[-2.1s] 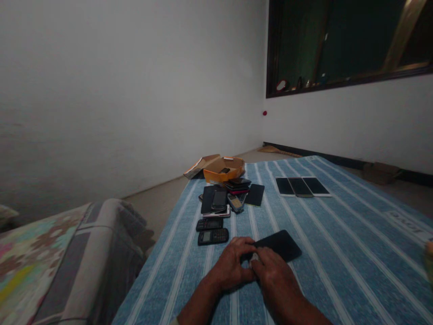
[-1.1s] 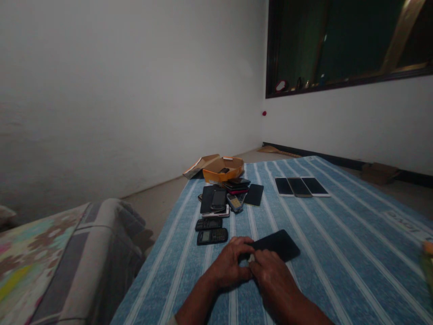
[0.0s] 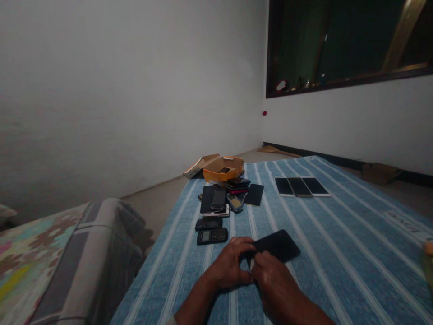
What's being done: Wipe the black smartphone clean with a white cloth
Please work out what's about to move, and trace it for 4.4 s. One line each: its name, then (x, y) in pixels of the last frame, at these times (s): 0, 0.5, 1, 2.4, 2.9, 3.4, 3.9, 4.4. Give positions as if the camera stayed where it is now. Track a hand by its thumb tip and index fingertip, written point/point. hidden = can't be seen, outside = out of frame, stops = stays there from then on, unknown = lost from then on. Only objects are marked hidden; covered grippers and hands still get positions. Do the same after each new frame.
small white cloth: (252, 264) (254, 267) (255, 269) (253, 262) (252, 263) (250, 259) (248, 256) (247, 250)
left hand: (256, 286)/(258, 253) (255, 283)/(259, 253) (256, 280)/(258, 254) (257, 284)/(257, 248) (256, 282)/(258, 249) (256, 281)/(257, 248) (255, 278)/(257, 246) (254, 278)/(254, 239)
right hand: (263, 277)/(253, 279) (267, 284)/(254, 282) (269, 284)/(255, 284) (262, 275)/(254, 279) (262, 274)/(254, 279) (258, 273)/(252, 278) (253, 268)/(244, 269) (248, 259)/(240, 255)

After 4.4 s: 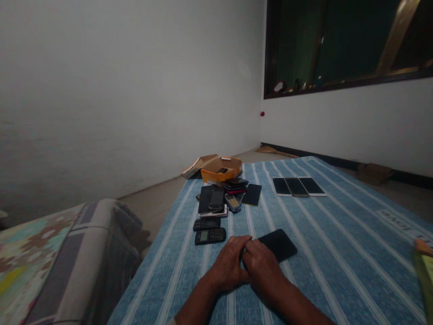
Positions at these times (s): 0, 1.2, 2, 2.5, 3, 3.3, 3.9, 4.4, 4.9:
small white cloth: (245, 250) (245, 238) (247, 234) stops
left hand: (252, 277)/(252, 239) (253, 276)/(251, 234) (252, 278)/(247, 231) (251, 280)/(247, 234) (253, 276)/(248, 232) (254, 278)/(247, 233) stops
right hand: (245, 259)/(238, 255) (246, 249)/(239, 244) (249, 244)/(241, 244) (255, 239)/(251, 244) (249, 245)/(240, 244) (255, 243)/(248, 243) (254, 244)/(245, 244) (251, 246)/(243, 245) (253, 244)/(247, 245)

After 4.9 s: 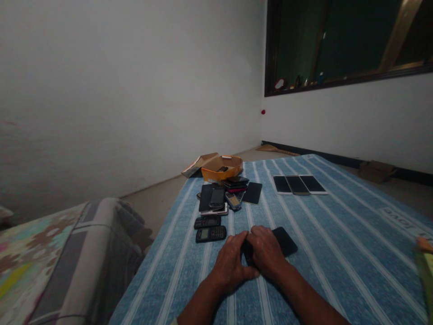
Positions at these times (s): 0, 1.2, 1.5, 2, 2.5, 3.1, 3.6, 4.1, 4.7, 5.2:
small white cloth: (249, 233) (252, 237) (252, 237) (260, 239) (254, 240) (275, 232) (258, 237) (265, 235) (265, 233) (274, 231)
left hand: (255, 276)/(249, 234) (255, 290)/(248, 236) (257, 293)/(249, 236) (257, 293)/(249, 236) (257, 293)/(250, 236) (254, 292)/(249, 235) stops
right hand: (253, 242)/(247, 243) (261, 241)/(256, 244) (262, 241)/(256, 244) (268, 244)/(262, 246) (262, 248)/(256, 251) (283, 236)/(275, 238) (267, 242)/(261, 246) (271, 241)/(265, 244) (270, 240)/(265, 243) (281, 235)/(274, 237)

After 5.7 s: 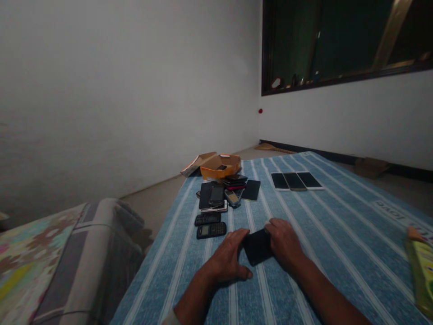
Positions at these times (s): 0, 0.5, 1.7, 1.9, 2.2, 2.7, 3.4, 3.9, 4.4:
small white cloth: (266, 227) (258, 230) (248, 249) (249, 255) (248, 257) (245, 251) (242, 245) hidden hidden
left hand: (252, 282)/(249, 230) (250, 283)/(248, 231) (251, 281)/(249, 231) (251, 280)/(250, 232) (250, 280)/(249, 233) (248, 277)/(250, 232) (246, 271)/(249, 232) (247, 269)/(248, 231) (247, 264)/(246, 228)
right hand: (272, 232)/(266, 236) (264, 236)/(259, 240) (253, 262)/(249, 267) (255, 269)/(249, 274) (253, 269)/(248, 275) (247, 261)/(245, 267) (242, 252)/(238, 252) (242, 250)/(235, 248) (240, 246)/(234, 243)

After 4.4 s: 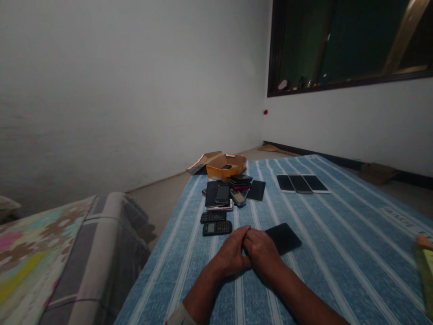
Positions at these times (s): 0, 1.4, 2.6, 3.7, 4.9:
small white cloth: hidden (251, 231) hidden (265, 228) (269, 225)
left hand: (252, 263)/(251, 226) (261, 269)/(253, 226) stops
right hand: (245, 245)/(239, 241) (256, 234)/(253, 237) (264, 232)/(259, 237) (273, 230)/(266, 233) (278, 230)/(269, 231)

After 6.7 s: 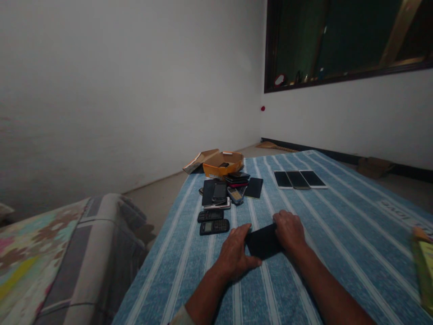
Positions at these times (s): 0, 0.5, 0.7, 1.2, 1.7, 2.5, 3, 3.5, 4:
small white cloth: (275, 220) (273, 221) (267, 224) (249, 225) (250, 225) hidden hidden (249, 227) (256, 228)
right hand: (282, 223)/(276, 224) (282, 225)/(275, 225) (275, 228)/(267, 229) (252, 237)/(242, 235) (252, 237)/(243, 235) (247, 238)/(237, 239) (250, 235)/(242, 238) (253, 234)/(248, 236) (262, 229)/(258, 234)

